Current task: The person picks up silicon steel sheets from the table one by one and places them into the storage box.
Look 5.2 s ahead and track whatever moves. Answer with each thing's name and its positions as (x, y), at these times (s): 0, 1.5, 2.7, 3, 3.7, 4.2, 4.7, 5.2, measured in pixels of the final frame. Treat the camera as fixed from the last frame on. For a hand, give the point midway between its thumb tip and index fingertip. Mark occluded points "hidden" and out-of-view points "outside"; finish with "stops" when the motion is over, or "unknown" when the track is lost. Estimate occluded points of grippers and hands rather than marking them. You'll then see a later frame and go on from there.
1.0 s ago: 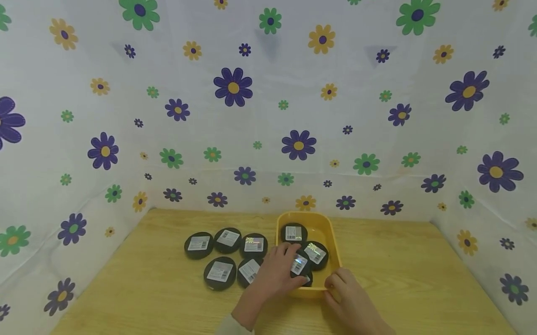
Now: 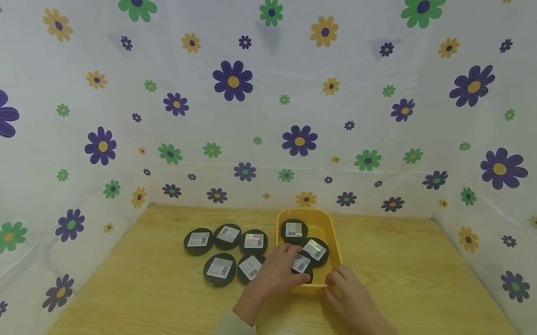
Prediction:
left hand: (295, 256) (294, 258) (295, 257) (294, 257) (278, 245) (257, 241) (249, 242) (244, 240)

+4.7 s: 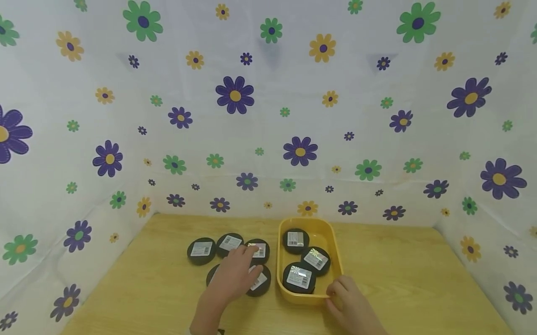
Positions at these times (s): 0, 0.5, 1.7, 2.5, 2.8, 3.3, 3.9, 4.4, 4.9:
left hand: (252, 252) (247, 250) (235, 252) (231, 262) (230, 266) stops

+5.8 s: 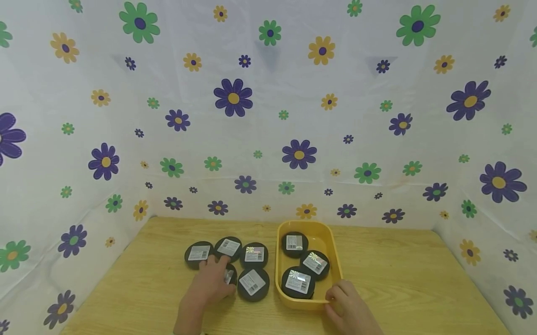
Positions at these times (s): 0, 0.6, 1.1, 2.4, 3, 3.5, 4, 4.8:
black round silicon steel sheet with label: (222, 277) (225, 276) (228, 275) (243, 275) (245, 270) (254, 263) (260, 258) (266, 254)
left hand: (226, 267) (229, 267) (231, 266) (247, 266) (248, 261) (256, 254) (262, 248) (267, 244)

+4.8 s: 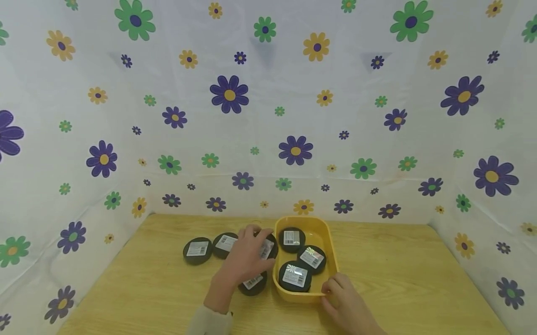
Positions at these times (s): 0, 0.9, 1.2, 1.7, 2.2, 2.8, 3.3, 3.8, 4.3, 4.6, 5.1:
black round silicon steel sheet with label: (263, 248) (271, 247) (274, 244) (277, 242) (279, 241) (284, 239) (285, 236) (289, 233) stops
left hand: (264, 239) (274, 239) (277, 238) (278, 235) (279, 234) (284, 233) (286, 229) (289, 227) stops

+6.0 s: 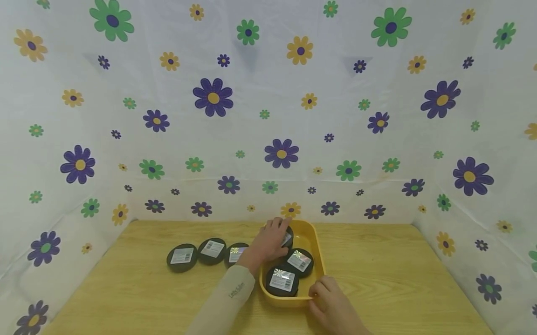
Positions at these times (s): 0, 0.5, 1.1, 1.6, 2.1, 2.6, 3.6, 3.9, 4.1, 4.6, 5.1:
left hand: (280, 228) (280, 233) (280, 233) (280, 234) (279, 235) (273, 232) (250, 235) (243, 238) (238, 238) (231, 242) (232, 246)

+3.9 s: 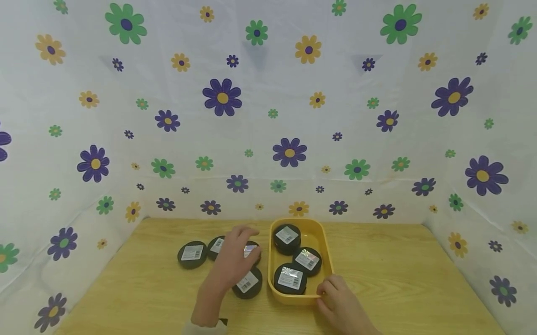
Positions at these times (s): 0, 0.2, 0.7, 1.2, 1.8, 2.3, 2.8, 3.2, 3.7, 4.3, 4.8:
left hand: (252, 236) (246, 236) (240, 240) (241, 244) (241, 249) (241, 261) (247, 268) stops

